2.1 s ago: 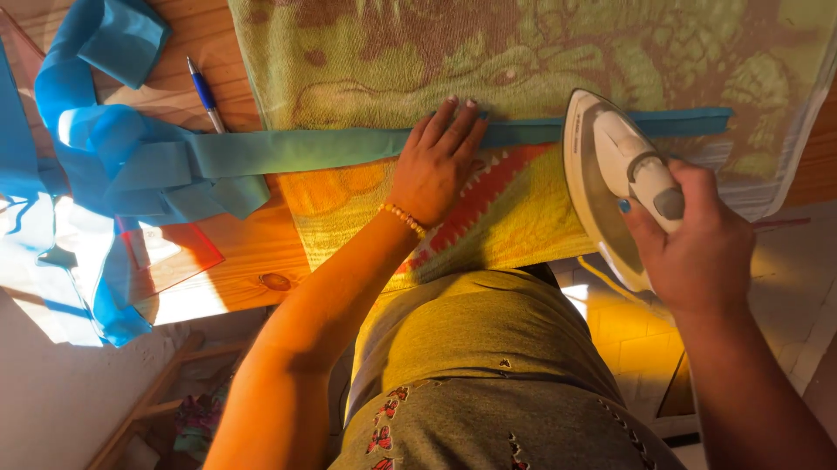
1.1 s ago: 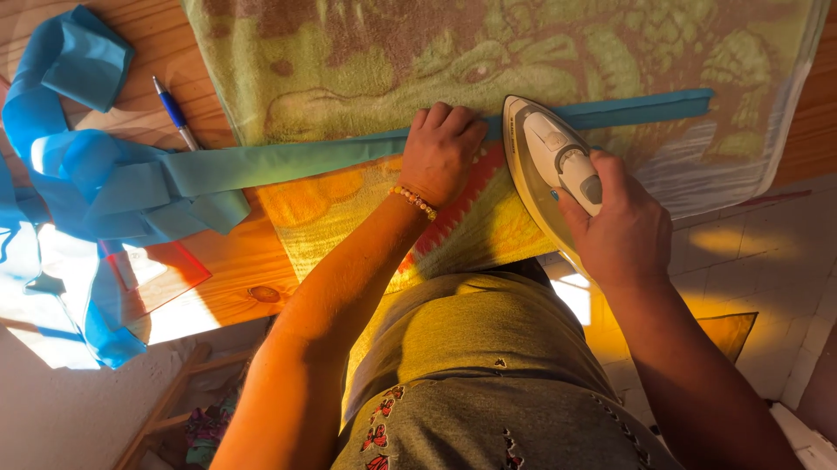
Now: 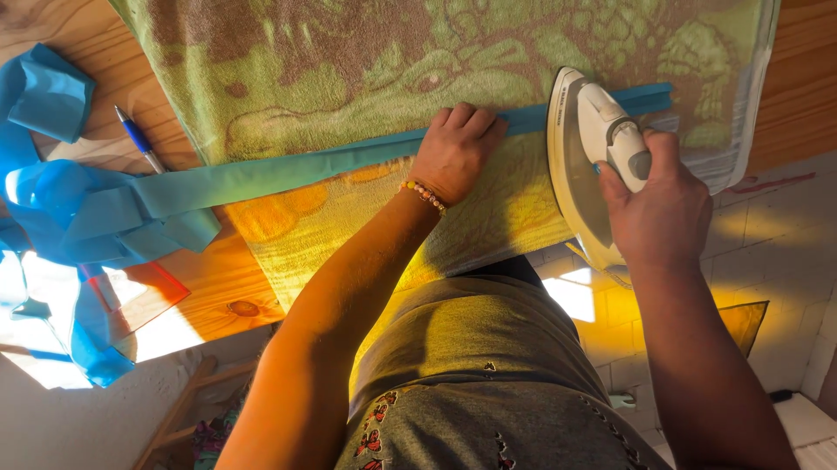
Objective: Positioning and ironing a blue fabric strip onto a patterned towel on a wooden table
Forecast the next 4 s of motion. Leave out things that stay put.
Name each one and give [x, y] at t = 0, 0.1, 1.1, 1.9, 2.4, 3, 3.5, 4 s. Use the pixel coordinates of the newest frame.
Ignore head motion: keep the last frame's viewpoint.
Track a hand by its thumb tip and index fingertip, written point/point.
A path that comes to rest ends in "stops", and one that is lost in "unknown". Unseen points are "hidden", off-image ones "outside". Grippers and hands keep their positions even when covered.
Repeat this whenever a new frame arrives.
white and grey clothes iron: [604, 159] [614, 157] [710, 114] [733, 68] [748, 14] [774, 3] stops
long blue fabric strip: [281, 172] [285, 172] [317, 167] [329, 164] [341, 166] [348, 163] [358, 167] [441, 150]
left hand: [492, 138]/[498, 127] [496, 134]/[500, 127] [532, 138]/[549, 126] [530, 144]/[551, 130] [537, 143]/[555, 130] [565, 130]/[565, 124] [567, 132]/[576, 124] [645, 111]/[634, 121]
right hand: [602, 166]/[644, 148] [612, 162]/[656, 145] [712, 118]/[765, 96] [737, 74]/[792, 27] [746, 15]/outside [776, 60]/[804, 61] [826, 151]/[826, 141] [714, 128]/[705, 125]

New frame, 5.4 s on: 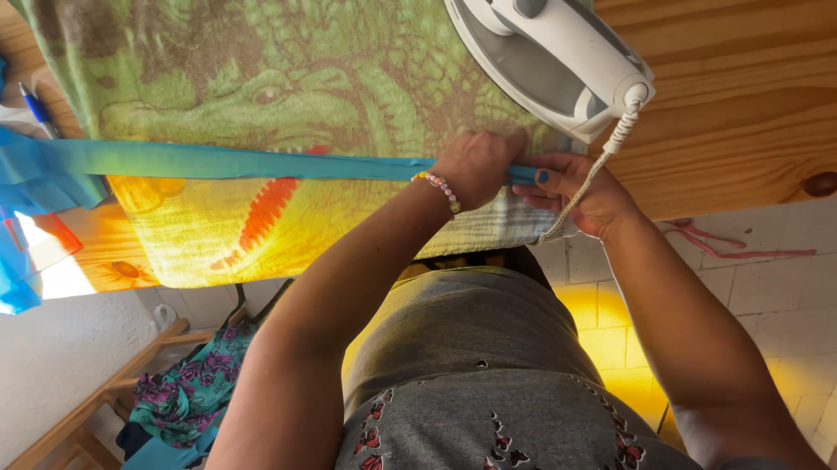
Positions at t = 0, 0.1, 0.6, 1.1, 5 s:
white and grey clothes iron: [549, 55] [549, 55] [549, 55] [549, 55] [590, 117]
long blue fabric strip: [275, 164] [281, 165] [323, 167] [360, 177] [346, 206]
left hand: [504, 174]/[509, 161] [519, 178]/[526, 150] [477, 184]/[477, 152] [280, 193]/[283, 171] [474, 192]/[480, 183]
right hand: [531, 175]/[522, 160] [537, 171]/[534, 157] [614, 161]/[619, 154] [723, 137]/[733, 134] [571, 143]/[567, 83]

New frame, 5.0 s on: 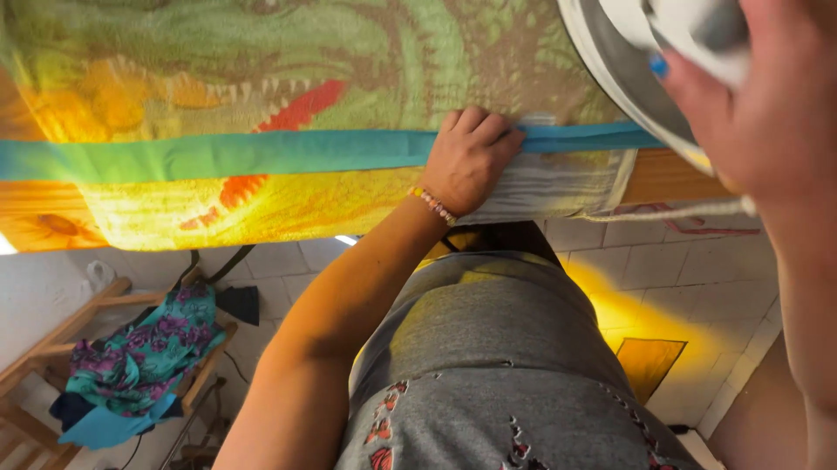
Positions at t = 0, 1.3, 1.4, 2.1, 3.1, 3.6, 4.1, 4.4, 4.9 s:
white and grey clothes iron: [667, 59] [563, 167] [555, 167] [520, 168] [458, 159] [494, 162] [499, 163] [489, 156] [486, 153]
long blue fabric strip: [353, 151] [302, 158] [302, 160] [258, 164] [228, 167] [225, 169] [222, 168] [218, 170] [222, 164]
left hand: [511, 144]/[520, 133] [439, 152]/[441, 143] [436, 150]/[438, 145] [386, 157]/[384, 152] [345, 160]/[344, 161] [346, 162]/[345, 159] [346, 162]/[344, 160] [344, 164]/[343, 159] [144, 181]/[140, 167]
right hand: [674, 84]/outside [573, 199]/[586, 141] [565, 198]/[576, 141] [533, 201]/[536, 141] [459, 199]/[457, 140] [497, 197]/[504, 145] [509, 198]/[493, 150] [505, 194]/[475, 142] [510, 191]/[479, 139]

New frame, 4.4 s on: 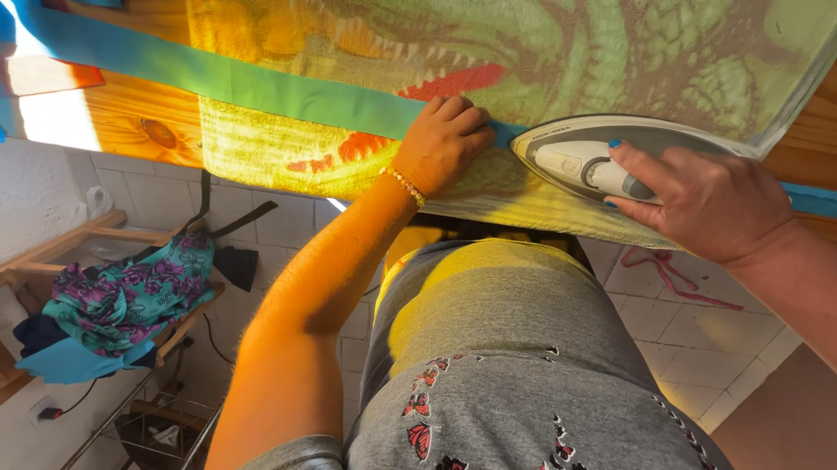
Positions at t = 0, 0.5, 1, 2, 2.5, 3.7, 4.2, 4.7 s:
white and grey clothes iron: [615, 167] [614, 163] [605, 160] [597, 163] [589, 164] [585, 162] [602, 164] [569, 153]
long blue fabric strip: [366, 112] [340, 111] [343, 110] [315, 97] [319, 96] [303, 92] [293, 91] [293, 91]
left hand: [490, 138]/[488, 134] [265, 106]/[262, 92] [113, 78]/[118, 63] [420, 125]/[411, 125] [415, 121]/[406, 120] [402, 120]/[405, 94] [400, 125]/[383, 109] [396, 123]/[385, 108]
right hand: [625, 205]/[618, 149] [628, 203]/[620, 148] [623, 202]/[612, 147] [612, 195]/[602, 149] [605, 199]/[591, 149] [600, 195]/[589, 146] [616, 196]/[606, 143] [578, 190]/[579, 131]

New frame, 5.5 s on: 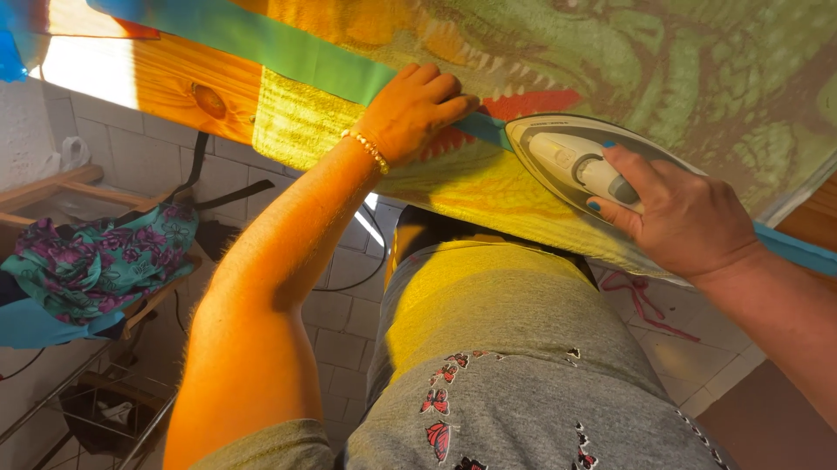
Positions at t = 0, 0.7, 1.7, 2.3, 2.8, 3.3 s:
white and grey clothes iron: [602, 172] [630, 188] [625, 185] [605, 178] stops
long blue fabric strip: [360, 81] [393, 92] [391, 92] [373, 85] [379, 101] [366, 84]
left hand: [469, 125]/[471, 107] [517, 127]/[521, 122] [510, 133]/[499, 128] [481, 130]/[481, 112] [343, 85]/[341, 72] [300, 57]/[328, 19]
right hand: [603, 208]/[614, 150] [626, 218]/[644, 166] [623, 217]/[639, 165] [606, 210]/[618, 153] stops

